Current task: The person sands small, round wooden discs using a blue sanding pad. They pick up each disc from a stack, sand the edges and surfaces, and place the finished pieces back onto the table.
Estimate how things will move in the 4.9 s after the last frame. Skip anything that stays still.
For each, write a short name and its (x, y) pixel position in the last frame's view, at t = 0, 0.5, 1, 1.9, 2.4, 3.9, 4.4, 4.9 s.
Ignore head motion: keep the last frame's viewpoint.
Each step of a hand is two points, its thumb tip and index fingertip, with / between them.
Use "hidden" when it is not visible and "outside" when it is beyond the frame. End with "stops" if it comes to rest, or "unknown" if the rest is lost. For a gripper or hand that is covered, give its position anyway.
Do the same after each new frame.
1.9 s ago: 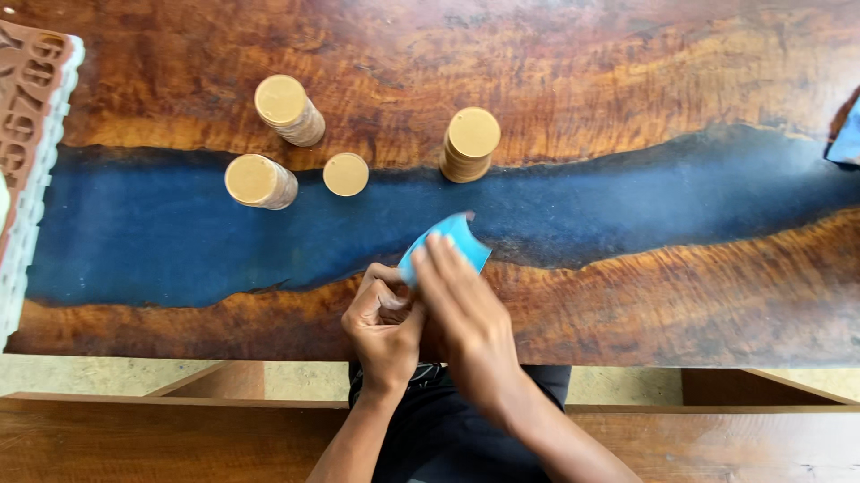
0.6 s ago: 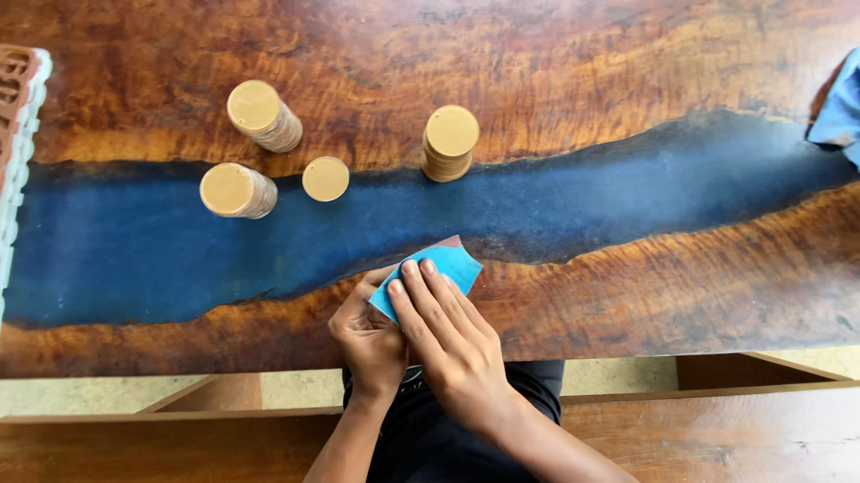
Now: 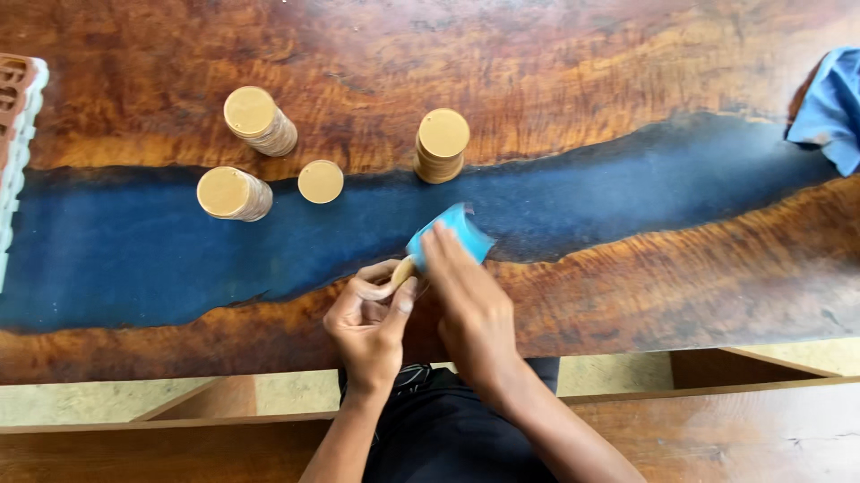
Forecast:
blue sanding pad: (451, 239) (449, 243) (424, 258) (450, 243) (452, 235) (543, 226) (550, 226) (550, 226)
round tan wooden disc: (403, 274) hidden hidden hidden hidden (410, 289) (415, 275) (404, 271)
left hand: (410, 285)/(399, 298) (398, 276)/(409, 248) (351, 261)/(410, 236) (366, 274)/(419, 246) (374, 274)/(437, 246) (396, 263)/(423, 258) (427, 279)/(420, 236) (431, 278)/(408, 234)
right hand: (461, 279)/(427, 243) (435, 282)/(403, 252) (408, 312)/(386, 275) (462, 290)/(421, 247) (447, 278)/(421, 239) (547, 261)/(518, 219) (552, 267)/(527, 219) (553, 265)/(529, 218)

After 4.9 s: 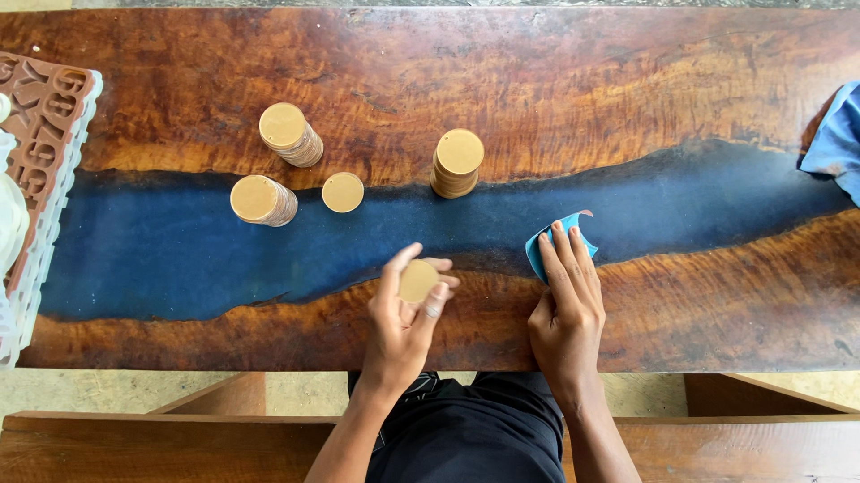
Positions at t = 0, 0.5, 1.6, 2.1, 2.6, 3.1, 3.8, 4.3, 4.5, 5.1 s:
blue sanding pad: (560, 244) (559, 243) (562, 241) (564, 242) (562, 244) (563, 243) (562, 246) (563, 243) (563, 245) (494, 280)
round tan wooden disc: (418, 280) (356, 188) (349, 186) (342, 192) stops
round tan wooden disc: (460, 152) (460, 152) (460, 152) (460, 152) (458, 154) (459, 153) (454, 162) (453, 195) (437, 233) (443, 283)
left hand: (443, 289)/(423, 246) (386, 188)/(345, 161) (384, 202)/(372, 166) (468, 174)/(464, 141) (466, 169)/(458, 136) (466, 164)/(451, 125) (454, 172)/(454, 166) (454, 198)/(463, 196) (440, 245)/(443, 237) (437, 288)/(426, 248)
right hand: (562, 282)/(539, 236) (562, 283)/(540, 235) (569, 287)/(543, 241) (571, 285)/(544, 240) (571, 289)/(545, 242) (569, 291)/(544, 242) (569, 292)/(542, 243) (569, 289)/(544, 243) (570, 293)/(545, 245) (509, 316)/(476, 289)

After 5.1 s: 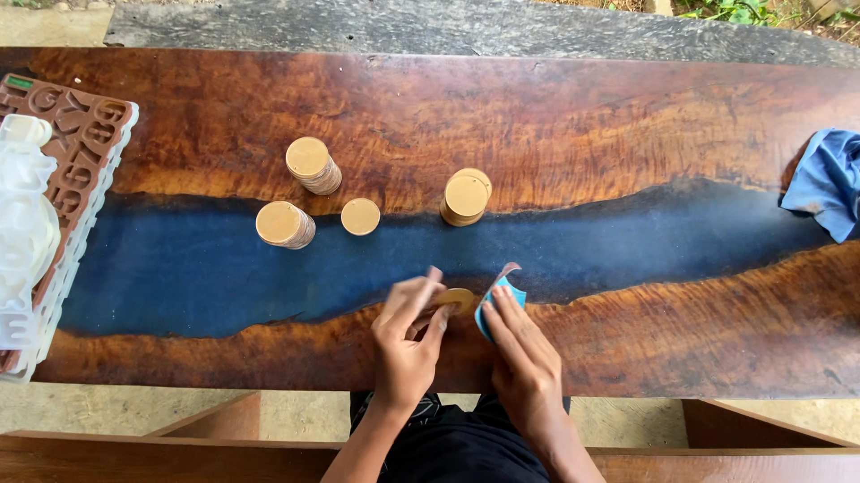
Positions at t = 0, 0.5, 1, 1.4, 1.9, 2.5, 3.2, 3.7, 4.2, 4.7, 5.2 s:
blue sanding pad: (500, 301) (478, 272) (455, 266) (444, 282) (472, 285) (439, 285) (490, 256) (472, 268) (453, 274) (439, 292) (491, 260)
round tan wooden disc: (453, 302) (443, 300) hidden hidden hidden hidden (434, 296) stops
left hand: (447, 307)/(438, 269) (450, 306)/(446, 290) (443, 306)/(441, 297) (429, 306)/(431, 306) (444, 305)/(437, 312) (435, 305)/(419, 327) (437, 299)/(433, 282) (443, 304)/(438, 291) (437, 307)/(418, 327) (428, 299)/(419, 322) (438, 297)/(434, 280)
right hand: (514, 335)/(484, 308) (482, 316)/(459, 277) (454, 300)/(434, 269) (432, 337)/(414, 299) (473, 332)/(450, 294) (439, 324)/(409, 297) (490, 288)/(467, 260) (472, 306)/(446, 274) (432, 321)/(426, 285) (428, 333)/(401, 312) (495, 299)/(467, 263)

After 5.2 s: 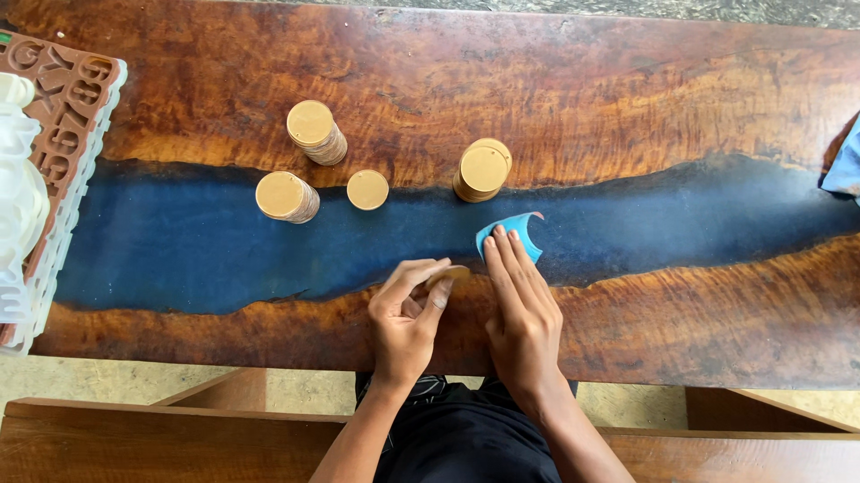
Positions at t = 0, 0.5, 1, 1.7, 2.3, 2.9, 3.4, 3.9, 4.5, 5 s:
blue sanding pad: (509, 239) (481, 242) (468, 258) (519, 228) (469, 255) (480, 234) (467, 258) (467, 246) (530, 229) (474, 251)
left hand: (450, 277)/(446, 259) (453, 284)/(447, 276) (443, 284)/(440, 286) (448, 281)/(432, 277) (443, 280)/(439, 295) (446, 277)/(438, 286) (442, 278)/(436, 283) (443, 278)/(433, 293) (444, 277)/(442, 268) (443, 279)/(437, 284)
right hand: (512, 281)/(484, 242) (482, 286)/(456, 247) (446, 300)/(427, 271) (513, 262)/(492, 222) (448, 307)/(436, 271) (473, 272)/(455, 237) (460, 299)/(432, 270) (448, 289)/(436, 256) (523, 263)/(505, 226) (457, 290)/(436, 262)

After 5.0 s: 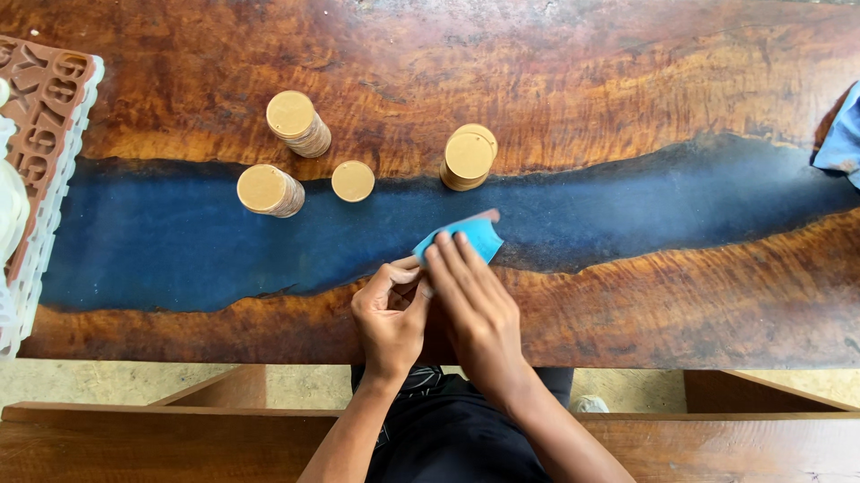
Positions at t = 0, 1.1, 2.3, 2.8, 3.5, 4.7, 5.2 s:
blue sanding pad: (461, 241) (480, 222) (458, 242) (449, 246) (468, 233) (473, 224) (441, 260)
left hand: (432, 271)/(426, 276) (442, 271)/(434, 279) (428, 271)/(426, 269) (427, 271)/(410, 292) (439, 265)/(427, 279) (425, 267)/(415, 247) (418, 274)/(411, 281)
right hand: (445, 281)/(422, 253) (474, 259)/(450, 226) (435, 292)/(428, 256) (429, 295)/(419, 259) (458, 271)/(436, 241) (471, 262)/(441, 232) (440, 300)/(406, 277)

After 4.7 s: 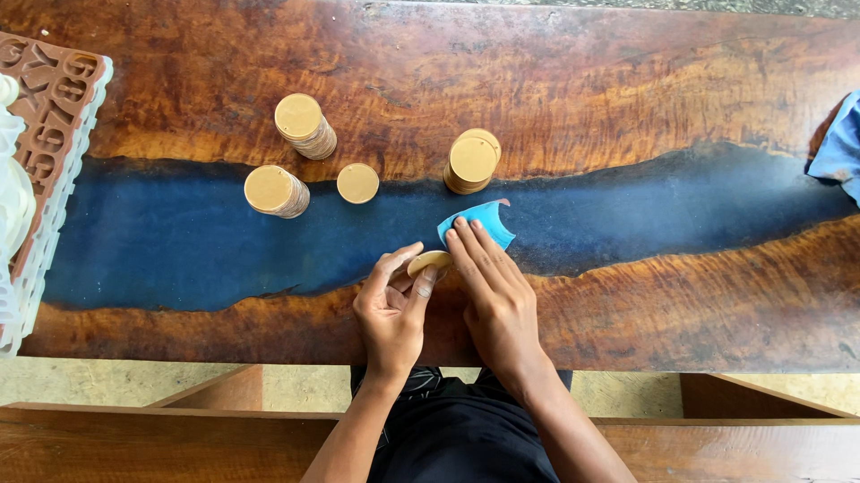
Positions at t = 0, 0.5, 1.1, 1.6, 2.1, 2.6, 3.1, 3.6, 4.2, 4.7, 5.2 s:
blue sanding pad: (477, 227) (445, 261) (459, 237) (451, 249) (453, 245) (468, 244) (455, 264) (450, 287) (445, 273) stops
left hand: (429, 268)/(419, 249) (421, 276)/(414, 283) (429, 270)/(421, 285) (426, 274)/(418, 289) (427, 268)/(414, 266) (419, 266)/(423, 250) (407, 268)/(418, 261) (401, 263)/(429, 248) (374, 251)/(435, 233) (376, 261)/(436, 238) (374, 260)/(440, 245)
right hand: (474, 264)/(446, 234) (443, 301)/(411, 277) (444, 276)/(420, 250) (444, 289)/(414, 262) (449, 290)/(414, 262) (465, 286)/(433, 255) (428, 315)/(413, 281) (456, 302)/(423, 285) (443, 295)/(403, 265) (451, 296)/(413, 257) (429, 298)/(409, 259)

